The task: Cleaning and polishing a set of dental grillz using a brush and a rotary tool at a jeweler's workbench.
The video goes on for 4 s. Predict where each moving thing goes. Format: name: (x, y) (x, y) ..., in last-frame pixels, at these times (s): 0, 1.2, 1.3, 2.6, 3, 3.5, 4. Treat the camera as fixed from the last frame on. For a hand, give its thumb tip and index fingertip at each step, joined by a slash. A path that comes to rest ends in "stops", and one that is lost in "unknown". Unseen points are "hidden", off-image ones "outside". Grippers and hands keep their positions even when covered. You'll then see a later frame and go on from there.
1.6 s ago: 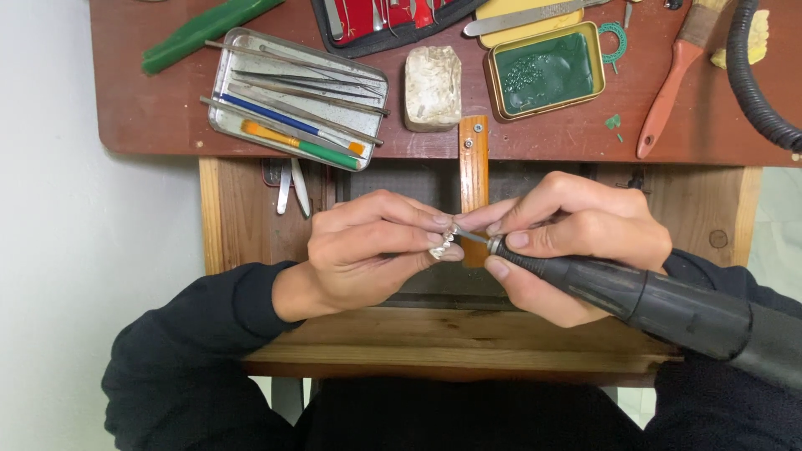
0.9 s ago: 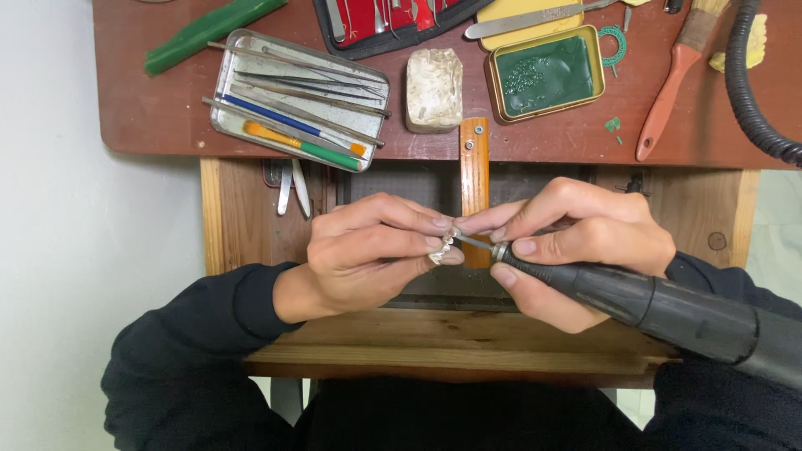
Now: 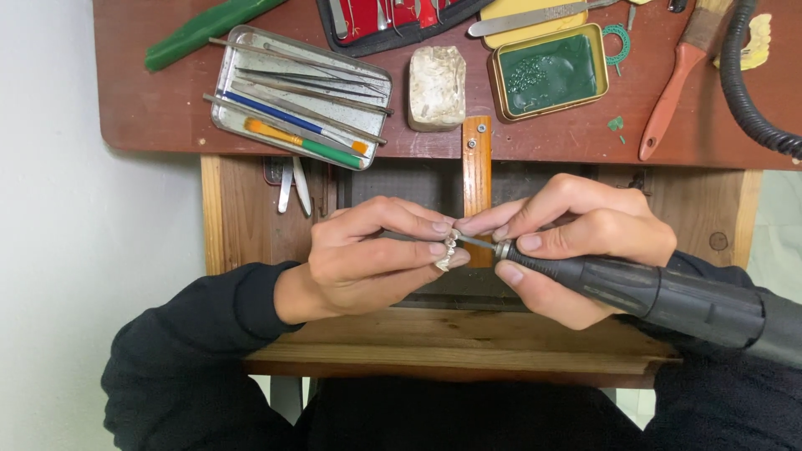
black rotary tool: (662, 298) (660, 306) (658, 307) (663, 268) (661, 273) (657, 290) (650, 307)
left hand: (455, 258)/(444, 251) (457, 261)/(442, 255) (458, 262)/(443, 255) (450, 255)/(420, 236) (452, 257)/(445, 245) (447, 251)/(446, 249) (448, 255)/(446, 253)
right hand: (507, 265)/(542, 256) (506, 273)/(542, 260) (502, 272)/(536, 258) (526, 266)/(558, 244) (523, 270)/(554, 249) (503, 265)/(542, 256) (495, 272)/(526, 265)

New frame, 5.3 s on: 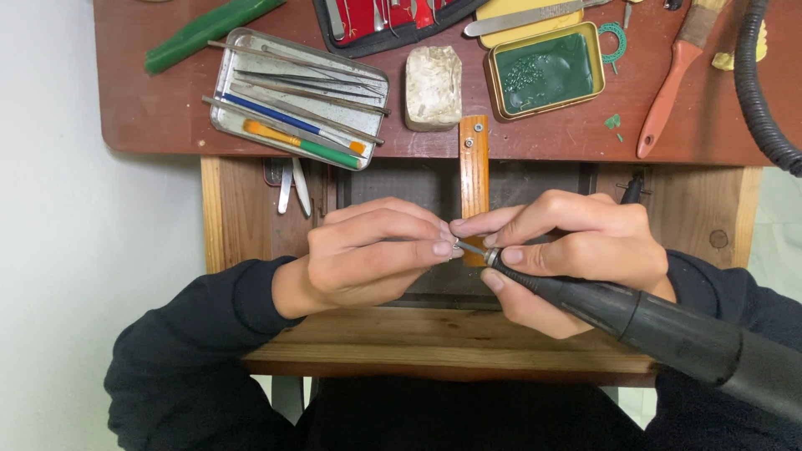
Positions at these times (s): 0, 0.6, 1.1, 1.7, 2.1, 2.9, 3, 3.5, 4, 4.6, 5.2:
black rotary tool: (645, 323) (657, 263) (650, 267) (648, 255) (651, 253) (660, 224) (660, 225) (649, 249) (649, 285) (654, 304) (654, 295)
right hand: (494, 276)/(518, 270) (513, 266)/(541, 249) (505, 266)/(532, 250) (506, 264)/(528, 241) (506, 265)/(529, 244) (522, 255)/(542, 228) (520, 257)/(542, 228) (507, 265)/(527, 245) (500, 271)/(531, 261) (499, 275)/(535, 267) (502, 272)/(538, 266)

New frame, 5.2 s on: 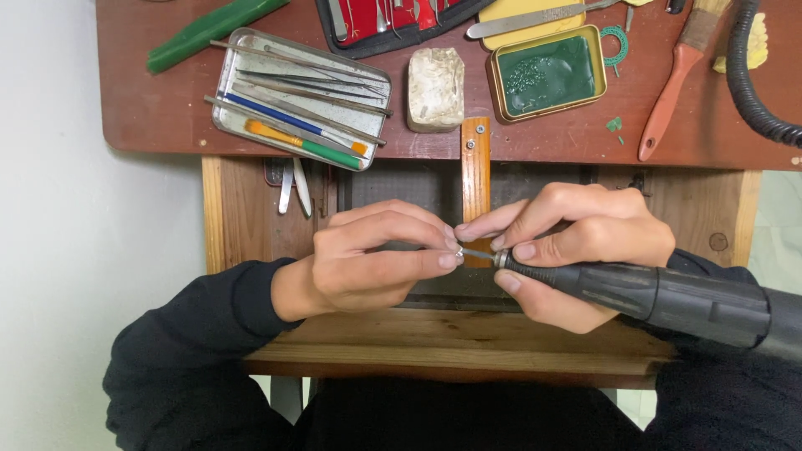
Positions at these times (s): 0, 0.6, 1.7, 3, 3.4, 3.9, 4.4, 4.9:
black rotary tool: (658, 296) (678, 262) (659, 292) (666, 309) (666, 245) (658, 243) stops
right hand: (504, 272)/(541, 266) (542, 265)/(572, 240) (504, 273)/(536, 265) (514, 278)/(547, 269) (526, 262)/(549, 239) (518, 265)/(535, 243) (520, 264)/(539, 244) (522, 262)/(543, 235)

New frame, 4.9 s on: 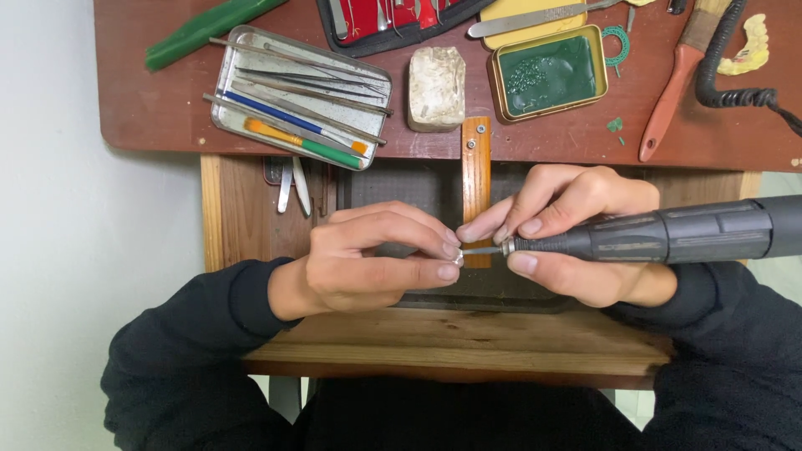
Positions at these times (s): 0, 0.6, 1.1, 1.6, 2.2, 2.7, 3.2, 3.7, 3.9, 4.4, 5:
black rotary tool: (657, 237) (655, 241) (659, 255) (662, 239) (658, 254) (653, 281) (653, 288) (660, 261) (659, 261) (654, 280) (664, 295)
right hand: (522, 260)/(543, 232) (516, 263)/(542, 236) (518, 268)/(540, 245) (530, 258)/(560, 230) (519, 265)/(546, 241) (513, 273)/(542, 254) (514, 276)/(540, 260) (530, 271)/(557, 243) (530, 265)/(558, 241) (516, 274)/(542, 254) (525, 278)/(551, 262)

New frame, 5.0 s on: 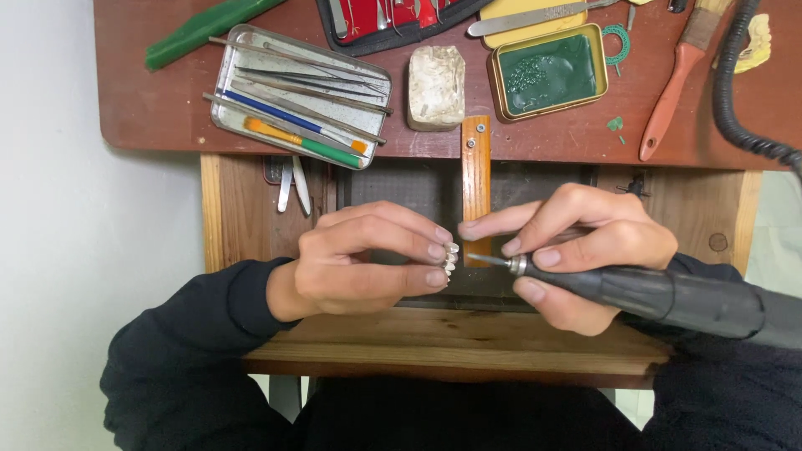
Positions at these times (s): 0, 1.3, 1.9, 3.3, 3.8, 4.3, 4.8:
silver dental grillz: (450, 259) (461, 245) (460, 255) (463, 269) (460, 264) (454, 264) (454, 260)
black rotary tool: (664, 297) (654, 296) (665, 269) (659, 274) (669, 278) (663, 287) (654, 278)
left hand: (444, 273)/(438, 275) (440, 245)/(439, 227) (442, 264)/(439, 234) (445, 271)/(440, 256) (442, 264)/(437, 245) (439, 256)/(442, 240) (441, 249)/(446, 236)
right hand: (524, 279)/(550, 263) (510, 272)/(549, 248) (523, 268)/(549, 241) (506, 273)/(538, 256) (527, 275)/(557, 251) (510, 274)/(541, 256) (498, 262)/(534, 255)

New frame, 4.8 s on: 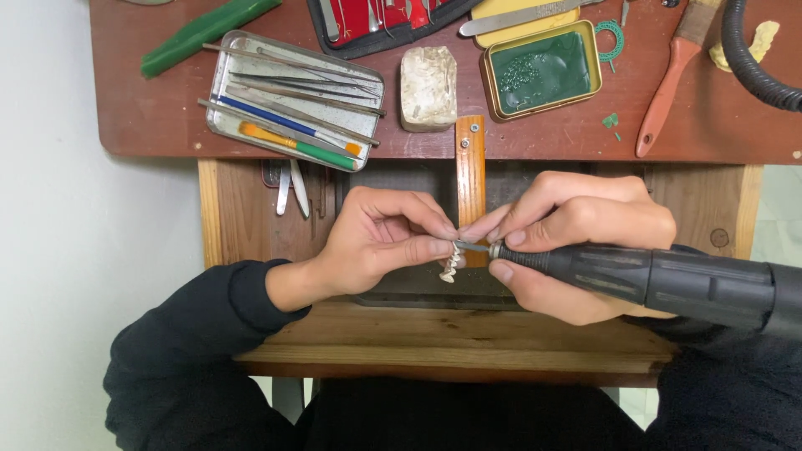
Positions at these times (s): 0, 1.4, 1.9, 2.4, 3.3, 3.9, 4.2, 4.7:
black rotary tool: (649, 278) (643, 224) (640, 253) (640, 269) (641, 291) (653, 261) (650, 278) (642, 301)
right hand: (494, 264)/(529, 256) (502, 258)/(522, 247) (493, 259)/(517, 251) (490, 263)/(520, 255) (490, 264)/(525, 264) (512, 266)/(537, 251) (500, 262)/(535, 257) (491, 262)/(528, 267)

